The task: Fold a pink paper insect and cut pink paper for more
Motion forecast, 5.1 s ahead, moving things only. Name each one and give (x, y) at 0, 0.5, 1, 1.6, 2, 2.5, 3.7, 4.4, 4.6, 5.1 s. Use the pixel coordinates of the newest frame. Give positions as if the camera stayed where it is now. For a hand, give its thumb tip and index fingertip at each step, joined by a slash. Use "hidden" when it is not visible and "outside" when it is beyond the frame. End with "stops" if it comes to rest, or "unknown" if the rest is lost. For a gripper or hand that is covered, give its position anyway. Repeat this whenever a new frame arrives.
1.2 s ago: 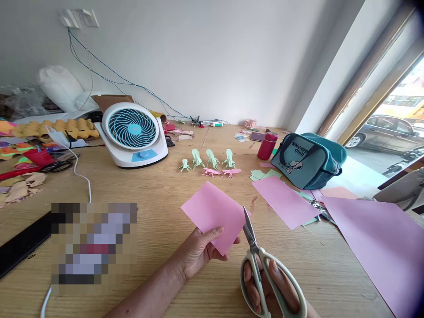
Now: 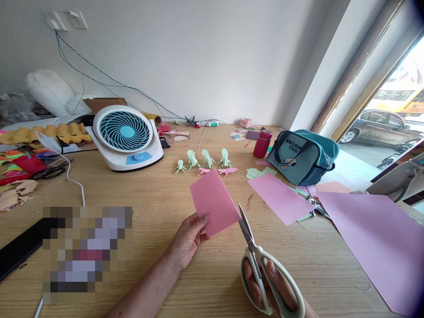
pink paper sheet: (215, 202) (214, 202) (209, 199) (207, 198) (209, 200) (216, 204) (215, 218) (215, 219) (218, 224) (218, 224)
left hand: (211, 216)/(212, 217) (212, 217)/(211, 219) (207, 213)/(206, 212) (205, 210)/(204, 209) (206, 211)/(206, 210) (212, 216)/(214, 213) (208, 217)/(212, 214) (208, 218)/(212, 216) (211, 222)/(215, 220) (211, 222)/(215, 220)
right hand: (267, 262)/(245, 278) (265, 261)/(248, 281) (272, 266)/(251, 285) (267, 269)/(243, 292) (267, 268)/(243, 290) (269, 268)/(246, 289) (265, 279)/(244, 291) (264, 280)/(248, 296) (264, 276)/(246, 292) (264, 275)/(247, 290)

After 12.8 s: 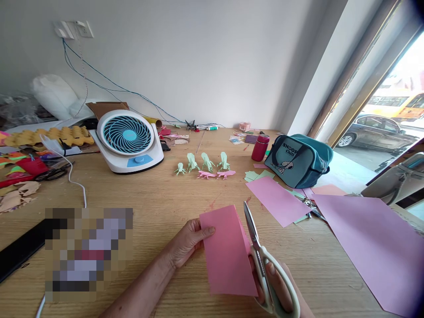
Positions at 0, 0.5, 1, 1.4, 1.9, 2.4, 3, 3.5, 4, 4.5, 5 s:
white-handled scissors: (260, 258) (299, 242) (326, 231) stops
pink paper sheet: (227, 252) (210, 231) (209, 227) (209, 228) (210, 228) (215, 228) (219, 228) (214, 234) (209, 226) (208, 225) (212, 224)
pink paper piece: hidden hidden hidden hidden hidden hidden hidden (236, 210) (233, 204) (245, 204) (259, 207)
left hand: (217, 228)/(222, 224) (206, 213)/(210, 212) (205, 212)/(208, 210) (205, 212)/(208, 211) (205, 212)/(208, 212) (204, 210)/(204, 209) (206, 212)/(204, 213) (206, 214)/(204, 213) (200, 209)/(199, 205) stops

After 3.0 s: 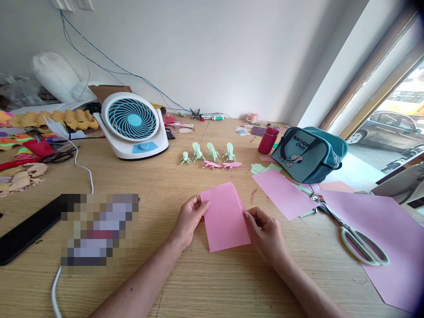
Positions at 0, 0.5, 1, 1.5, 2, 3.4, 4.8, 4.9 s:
pink paper sheet: (225, 217) (221, 222) (215, 215) (214, 214) (218, 213) (236, 225) (232, 227) (231, 228)
pink paper piece: hidden (244, 201) (240, 195) (252, 195) (269, 199) stops
left hand: (213, 201)/(210, 202) (213, 203)/(210, 202) (207, 198)/(205, 194) (207, 197)/(204, 195) (206, 198)/(205, 195) (232, 233)/(244, 217) (237, 251)/(237, 231) (237, 255)/(236, 233)
right hand: (245, 213)/(247, 224) (258, 203)/(251, 208) (252, 207)/(248, 199) (271, 202)/(267, 196) (261, 206)/(256, 201) (250, 213)/(245, 212) (245, 237)/(239, 233) (244, 239)/(239, 235)

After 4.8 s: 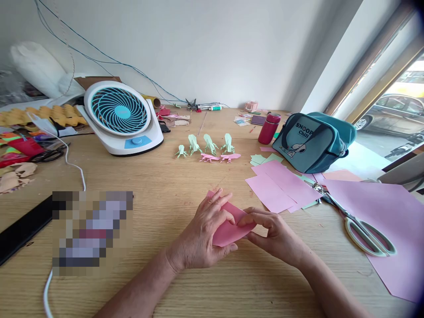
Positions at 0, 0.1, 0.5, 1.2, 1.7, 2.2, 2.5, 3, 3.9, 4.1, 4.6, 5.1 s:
pink paper sheet: (229, 223) (229, 224) (229, 228) (224, 238) (227, 240) (225, 236) (224, 235) (227, 232) (231, 231) stops
left hand: (235, 248)/(235, 227) (236, 252)/(234, 229) (232, 238)/(229, 231) (230, 227)/(226, 232) (231, 227)/(225, 233) (227, 220)/(223, 226) (224, 216)/(220, 224) (224, 219)/(222, 227) stops
right hand: (243, 233)/(238, 229) (242, 236)/(238, 232) (244, 230)/(241, 229) (243, 229)/(247, 232) (242, 226)/(247, 228) (249, 216)/(251, 220) (250, 213)/(251, 218) (248, 210)/(244, 205) (247, 214)/(239, 213) (247, 214)/(239, 213) (249, 212)/(239, 210) (250, 211)/(240, 213)

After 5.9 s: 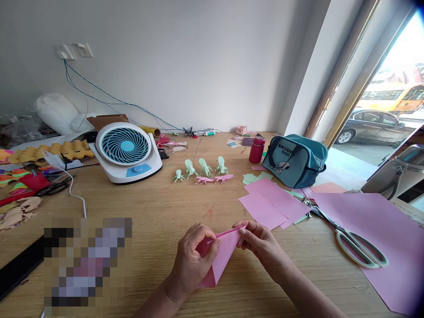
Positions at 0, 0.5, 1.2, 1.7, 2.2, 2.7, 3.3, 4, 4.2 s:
pink paper sheet: (224, 252) (223, 253) (225, 255) (227, 249) (217, 247) (211, 247) (212, 237) (208, 241) (209, 243)
left hand: (217, 238)/(215, 246) (216, 238)/(215, 246) (223, 245)/(222, 253) (235, 240)/(227, 250) (238, 228)/(230, 233) (218, 218)/(215, 229) (216, 211)/(215, 223) (211, 212)/(210, 224) (212, 214)/(213, 224)
right hand: (239, 228)/(233, 231) (240, 227)/(233, 231) (234, 234)/(230, 236) (235, 234)/(230, 235) (243, 220)/(237, 217) (240, 221)/(235, 226) (239, 223)/(239, 232) (232, 228)/(233, 233) (227, 214)/(226, 218)

